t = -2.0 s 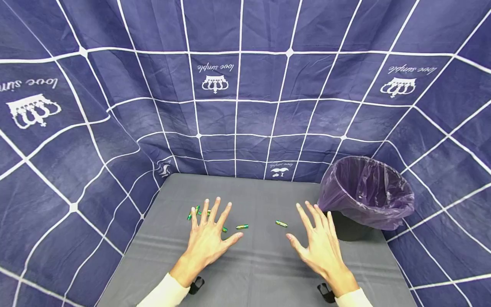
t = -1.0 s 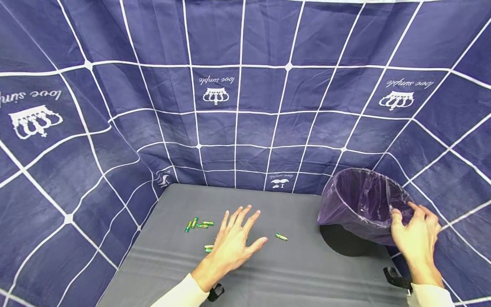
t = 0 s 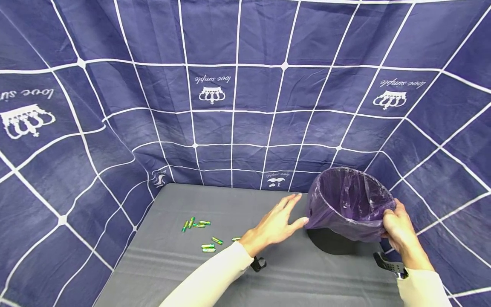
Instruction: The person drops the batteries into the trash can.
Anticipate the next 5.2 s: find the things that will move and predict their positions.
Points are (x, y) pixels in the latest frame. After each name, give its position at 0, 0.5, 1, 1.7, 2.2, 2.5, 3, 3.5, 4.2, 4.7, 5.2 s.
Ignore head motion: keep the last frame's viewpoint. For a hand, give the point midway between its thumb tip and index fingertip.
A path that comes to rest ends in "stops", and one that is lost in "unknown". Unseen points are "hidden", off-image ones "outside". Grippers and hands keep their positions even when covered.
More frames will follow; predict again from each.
black trash can with purple liner: (349, 210) (323, 205) (303, 204) (292, 212) (289, 219) (287, 223) (283, 222) (284, 217) stops
left hand: (303, 208) (295, 197) (276, 198) (261, 209) (257, 217) (254, 221) (250, 222) (252, 217) (249, 220) (242, 231) (247, 256)
right hand: (393, 205) (365, 196) (343, 195) (330, 206) (328, 216) (326, 219) (320, 218) (320, 211) (308, 192) (300, 190) (300, 191)

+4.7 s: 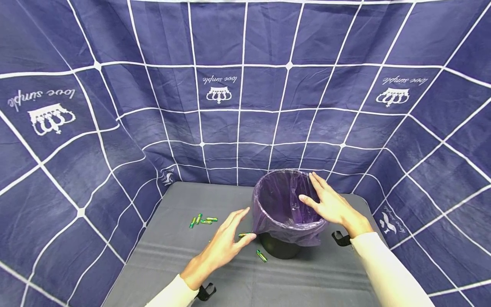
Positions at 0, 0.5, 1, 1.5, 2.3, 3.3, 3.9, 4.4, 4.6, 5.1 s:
green and yellow battery: (262, 255) (262, 255) (262, 255) (259, 261) (257, 256) (254, 199) (275, 174) (291, 172) (295, 173) (289, 179)
left hand: (249, 225) (254, 250) (263, 264) (259, 269) (258, 261) (250, 203) (272, 178) (290, 174) stops

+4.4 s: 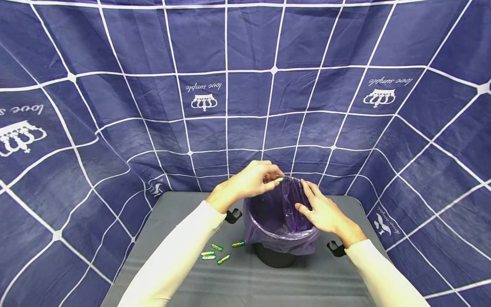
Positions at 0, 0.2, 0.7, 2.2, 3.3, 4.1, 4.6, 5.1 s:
green and yellow battery: (238, 244) (238, 244) (238, 244) (238, 244) (239, 243) (230, 239) stops
left hand: (279, 181) (284, 181) (283, 180) (225, 215) (236, 244) (226, 241) stops

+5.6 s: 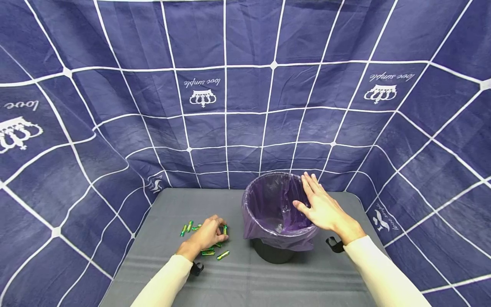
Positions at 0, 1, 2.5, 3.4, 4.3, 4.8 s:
green and yellow battery: (224, 229) (227, 209) (258, 175) (268, 204) hidden hidden
left hand: (224, 233) (225, 212) (260, 178) (271, 181) (253, 194) (237, 208)

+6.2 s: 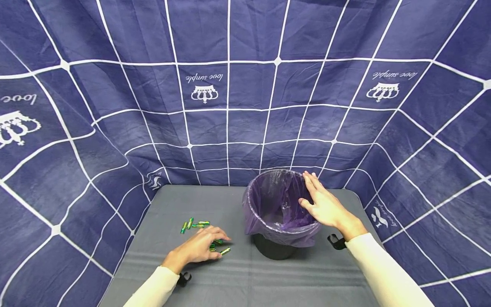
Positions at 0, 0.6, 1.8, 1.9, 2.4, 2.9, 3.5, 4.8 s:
green and yellow battery: (225, 252) (225, 252) (229, 249) (230, 247) (233, 238) (236, 229) (236, 207) (268, 176)
left hand: (222, 252) (222, 259) (227, 254) (228, 252) (231, 244) (233, 234) (233, 211) (267, 179)

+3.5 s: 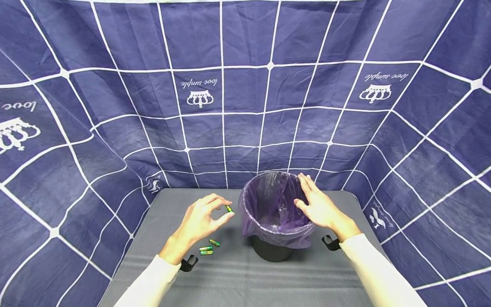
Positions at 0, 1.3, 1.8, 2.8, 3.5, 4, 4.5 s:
green and yellow battery: (229, 208) (259, 178) (263, 179) hidden hidden hidden hidden
left hand: (228, 213) (260, 181) (264, 181) (247, 187) (224, 200) (217, 219) (215, 231)

